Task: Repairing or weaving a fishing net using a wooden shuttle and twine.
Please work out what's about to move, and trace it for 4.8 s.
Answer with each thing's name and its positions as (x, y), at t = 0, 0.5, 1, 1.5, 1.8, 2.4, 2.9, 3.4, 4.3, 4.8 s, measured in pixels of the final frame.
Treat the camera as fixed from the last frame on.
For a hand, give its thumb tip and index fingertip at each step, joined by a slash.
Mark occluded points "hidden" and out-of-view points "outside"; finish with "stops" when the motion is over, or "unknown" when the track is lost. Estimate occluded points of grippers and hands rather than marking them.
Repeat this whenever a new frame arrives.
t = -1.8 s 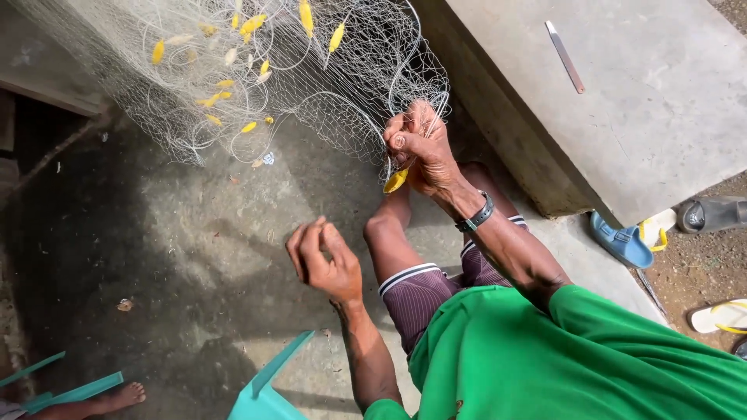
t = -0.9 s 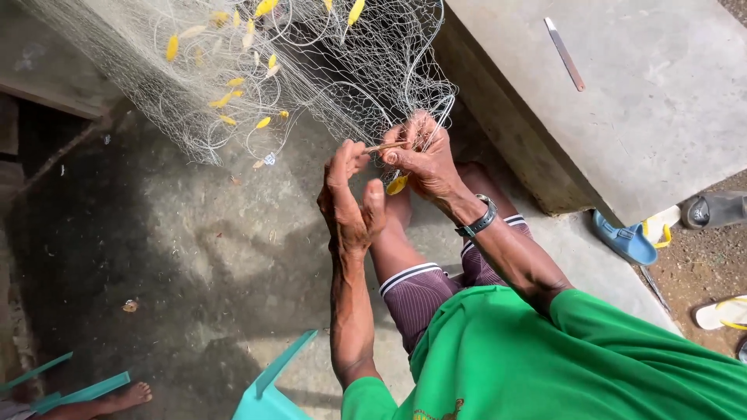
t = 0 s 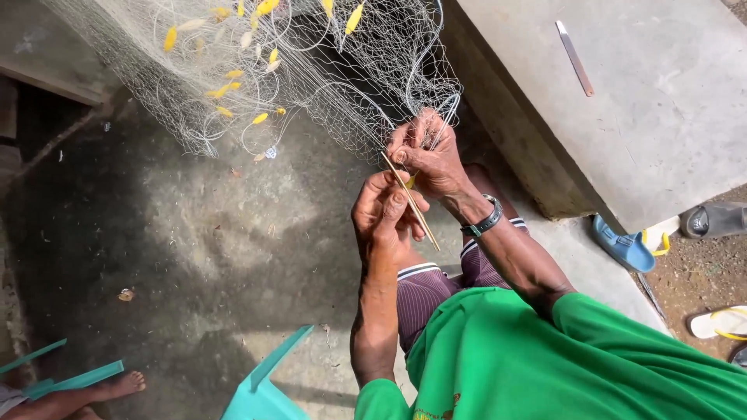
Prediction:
wooden netting shuttle: (411, 201) (370, 186) (377, 210) (378, 194) (376, 186) (379, 157) (388, 149) (374, 157) (255, 175) (232, 32)
left hand: (397, 193)/(398, 177) (366, 189)/(354, 175) (381, 219)/(376, 204) (373, 196)/(377, 188) (371, 181)/(379, 180) (377, 163)/(385, 172) (382, 158)/(387, 158) (369, 155)/(373, 154) (235, 181)/(256, 169) (202, 20)/(218, 26)
right hand: (390, 149)/(413, 145) (381, 157)/(406, 150) (378, 162)/(403, 156) (384, 158)/(407, 150) (389, 158)/(409, 148) (385, 163)/(411, 153) (375, 151)/(403, 142) (375, 151)/(402, 143) (398, 144)/(422, 140) (399, 142)/(423, 139)

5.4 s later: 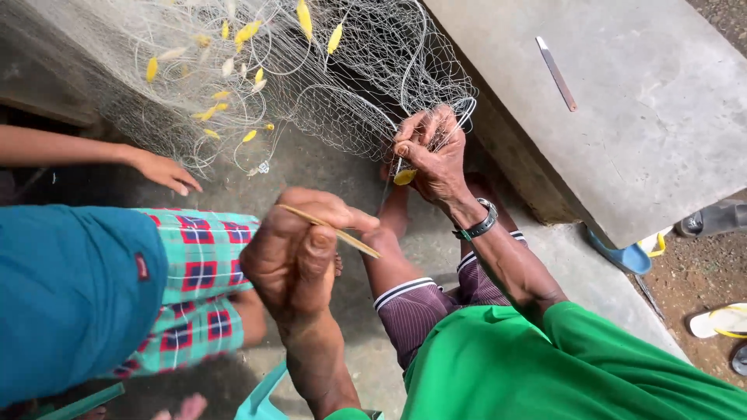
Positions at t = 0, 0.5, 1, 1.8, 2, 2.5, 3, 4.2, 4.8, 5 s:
white fishing net with yellow floats: (287, 72) (289, 70) (279, 77) (261, 100) (259, 104) (247, 108) (252, 111) (254, 113) (265, 109) (273, 112)
wooden netting shuttle: (329, 230) (356, 180) (372, 150) (348, 165) (300, 194) (351, 172) (355, 172) (445, 286) (406, 233) (389, 207)
left hand: (330, 234)/(345, 227) (463, 156)/(470, 139) (359, 155)/(357, 147) (343, 178)/(340, 172) (298, 205)/(296, 194) (343, 184)/(343, 175) (341, 179)/(342, 172) (437, 274)/(439, 272) (402, 241)/(406, 237) (381, 219)/(384, 212)
right hand: (394, 143)/(426, 143) (399, 142)/(422, 126) (393, 146)/(411, 131) (378, 150)/(396, 133) (376, 154)/(401, 143) (376, 165)/(393, 147) (377, 166)/(385, 146) (370, 162)/(395, 153) (414, 168)/(413, 161) (415, 165)/(412, 164)

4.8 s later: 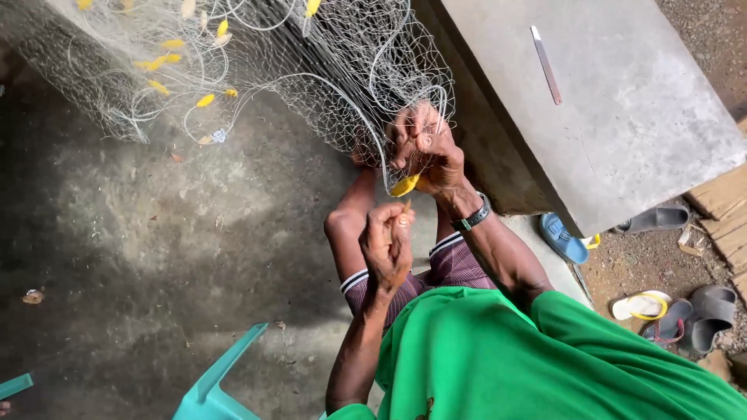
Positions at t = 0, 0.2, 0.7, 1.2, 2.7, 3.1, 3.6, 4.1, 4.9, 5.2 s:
white fishing net with yellow floats: (259, 51) (272, 54) (278, 45) (274, 44) (305, 33) (295, 41) (300, 44) (309, 40) (291, 43) (287, 46)
wooden netting shuttle: (406, 210) (395, 180) (404, 162) hidden (330, 173) (416, 146) (411, 142) (414, 143) (317, 218) (314, 240)
left hand: (402, 218)/(405, 214) (386, 191)/(389, 184) (396, 172)/(397, 163) (429, 145)/(420, 131) (328, 181)/(324, 167) (401, 154)/(401, 144) (397, 148)/(399, 141) (400, 149)/(402, 136) (285, 241)/(293, 226) (285, 248)/(294, 239)
right hand: (422, 140)/(419, 134) (426, 136)/(420, 135) (422, 139)/(412, 142) (408, 150)/(406, 147) (434, 129)/(451, 122) (429, 139)/(440, 136) (429, 142)/(441, 139) (422, 143)/(436, 140) (402, 139)/(427, 134) (406, 149)/(428, 143)

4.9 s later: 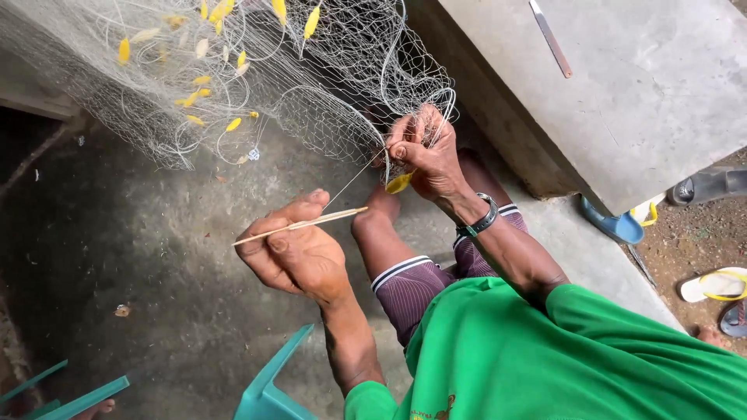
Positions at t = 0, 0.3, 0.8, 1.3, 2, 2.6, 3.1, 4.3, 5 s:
white fishing net with yellow floats: (268, 70) (265, 74) (262, 80) (266, 81) (264, 82) (260, 87) (255, 86) (314, 42) (292, 39)
wooden netting shuttle: (301, 225) (313, 244) (370, 249) (451, 256) (383, 172) (356, 223) (376, 172) hidden hidden
flat metal blade: (550, 39) (550, 39) (550, 39) (550, 39) (550, 39) (550, 39) (550, 39) (550, 39) (489, 84)
left hand: (273, 249)/(281, 235) (287, 254)/(295, 245) (426, 257)/(427, 244) (438, 257)/(450, 246) (377, 181)/(378, 171) (343, 244)/(349, 228) (373, 184)/(365, 168) (486, 158)/(483, 151) (476, 115)/(439, 92)
right hand: (384, 140)/(411, 131) (389, 149)/(412, 140) (395, 164)/(420, 152) (391, 183)/(418, 174) (407, 159)/(423, 150) (397, 156)/(415, 150) (396, 160)/(413, 154) (404, 155)/(418, 147) (452, 129)/(474, 77)

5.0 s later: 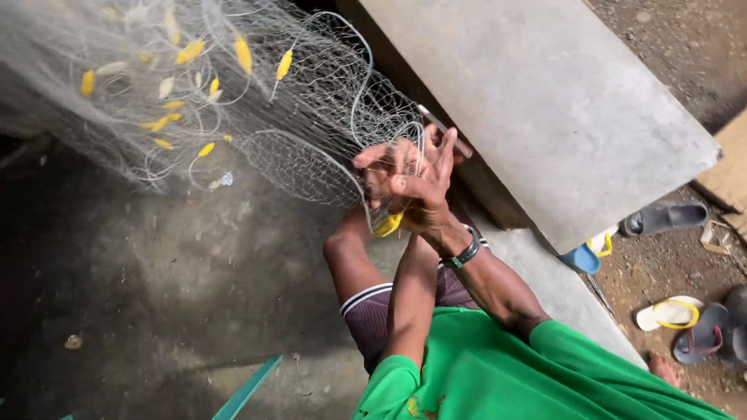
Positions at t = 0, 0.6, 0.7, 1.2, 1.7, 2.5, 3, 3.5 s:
white fishing net with yellow floats: (239, 99) (217, 136) (205, 142) (200, 157) (203, 158) (211, 161) (209, 155) (206, 161)
flat metal blade: (445, 131) (313, 264) (298, 268) hidden hidden (346, 215) (327, 293) (331, 291)
left hand: (434, 158)/(399, 135) (316, 279)/(319, 264) (292, 282)/(298, 268) (324, 232)/(305, 221) (292, 230)/(313, 236) (335, 213)/(308, 204) (323, 239)/(328, 220) (321, 224)/(338, 221)
right hand: (392, 183)/(413, 136) (359, 201)/(352, 187) (349, 209)/(337, 198) (361, 225)/(338, 213) (378, 219)/(359, 198) (379, 220)/(366, 208) (414, 210)/(394, 211) (359, 225)/(361, 217)

